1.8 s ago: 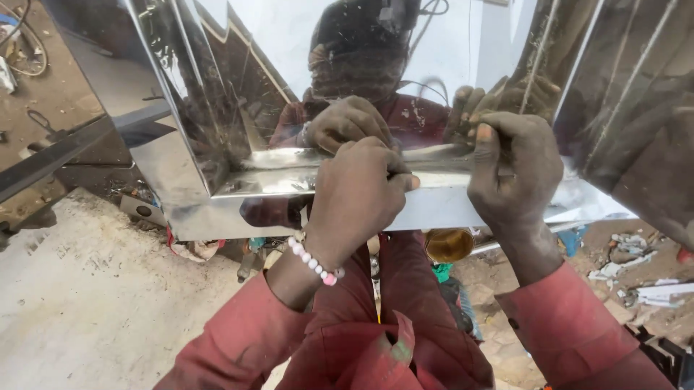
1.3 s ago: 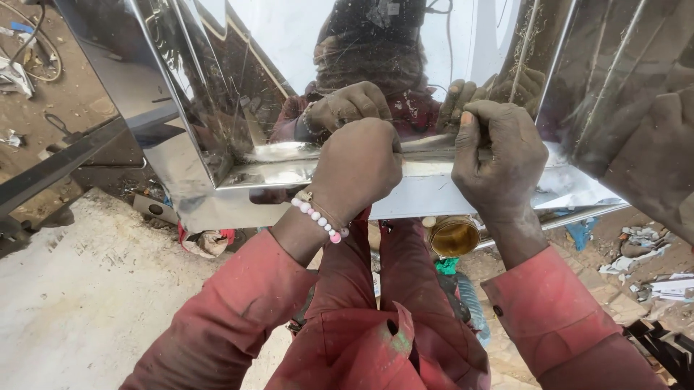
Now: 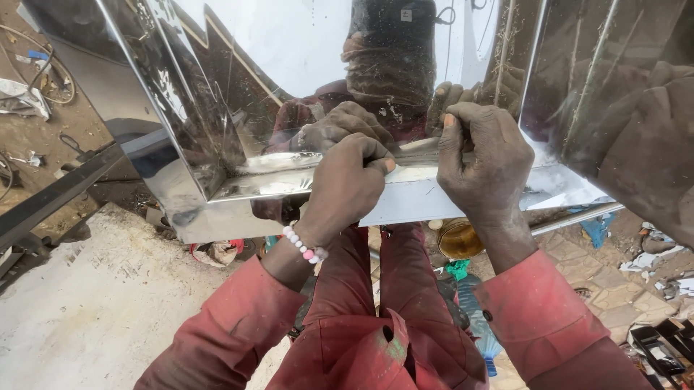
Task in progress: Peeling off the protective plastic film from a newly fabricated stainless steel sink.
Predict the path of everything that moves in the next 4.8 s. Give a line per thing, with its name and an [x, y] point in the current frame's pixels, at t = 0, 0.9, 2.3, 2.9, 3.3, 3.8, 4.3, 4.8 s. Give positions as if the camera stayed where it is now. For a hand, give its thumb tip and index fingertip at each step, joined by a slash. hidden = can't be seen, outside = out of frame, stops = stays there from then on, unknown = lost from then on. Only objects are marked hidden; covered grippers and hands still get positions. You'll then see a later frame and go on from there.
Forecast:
left hand: [389, 161]/[389, 166] [400, 153]/[395, 164] [401, 177]/[397, 173] [389, 202]/[375, 171] [385, 179]/[384, 173] [418, 262]/[418, 259] [387, 177]/[378, 162] [402, 159]/[403, 164]
right hand: [454, 114]/[450, 110] [455, 111]/[452, 109] [460, 114]/[455, 110] [407, 195]/[400, 166] [403, 175]/[404, 172] [446, 255]/[444, 245] [518, 226]/[522, 225] [523, 159]/[526, 167]

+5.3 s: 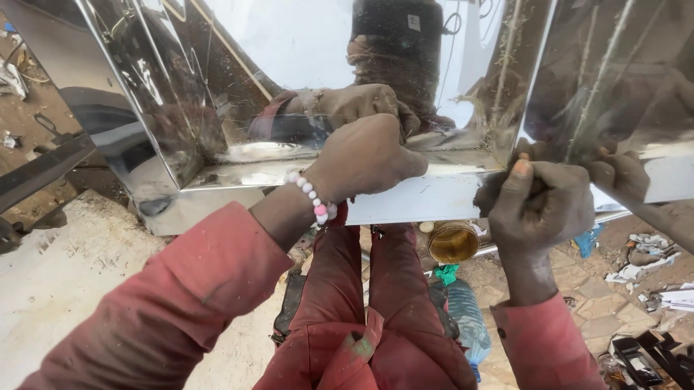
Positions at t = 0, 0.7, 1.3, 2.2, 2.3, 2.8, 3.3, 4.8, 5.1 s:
left hand: [407, 165]/[384, 166] [385, 160]/[392, 173] [390, 152]/[386, 170] [393, 147]/[394, 155] [396, 148]/[396, 158] [408, 152]/[392, 163] [395, 147]/[389, 157] [397, 149]/[390, 162] [399, 152]/[397, 163]
right hand: [529, 162]/[531, 172] [500, 150]/[501, 160] [503, 144]/[505, 158] [508, 145]/[509, 158] [508, 143]/[510, 157] [511, 145]/[512, 158] [508, 146]/[508, 159] [508, 144]/[510, 155] [512, 141]/[513, 153]

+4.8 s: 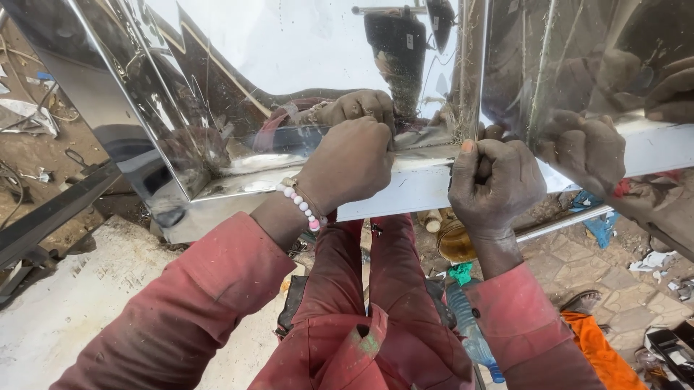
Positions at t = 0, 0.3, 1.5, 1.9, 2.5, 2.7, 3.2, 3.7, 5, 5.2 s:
small white scrap of plastic film: hidden [392, 155] hidden [396, 164] [385, 199] [381, 212] hidden hidden hidden hidden
left hand: [380, 154]/[376, 165] [383, 156]/[384, 166] [394, 173]/[391, 170] [400, 156]/[384, 180] [433, 304]/[429, 280] [413, 204]/[406, 202] [388, 178]/[397, 172] [440, 210]/[440, 203] [452, 160]/[451, 146] [453, 154]/[460, 143]
right hand: [471, 140]/[475, 150] [475, 138]/[478, 148] [637, 135]/[627, 139] [468, 151]/[471, 162] [477, 158]/[482, 146] [478, 149]/[475, 138] [442, 245]/[444, 229] [469, 213]/[463, 195] [500, 137]/[491, 139] [498, 135]/[486, 139]

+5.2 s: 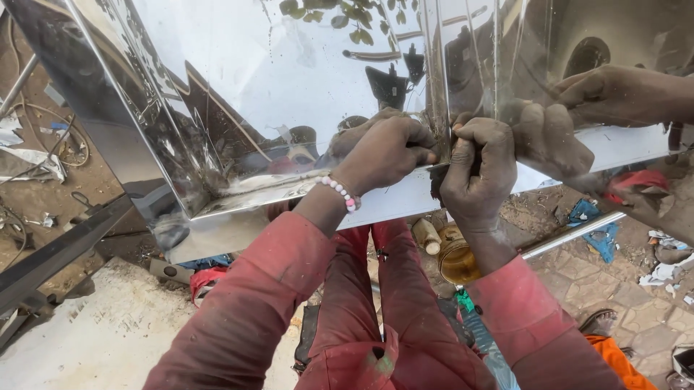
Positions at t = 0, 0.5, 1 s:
left hand: [436, 158]/[442, 149] [413, 158]/[425, 169] [417, 166]/[443, 161]

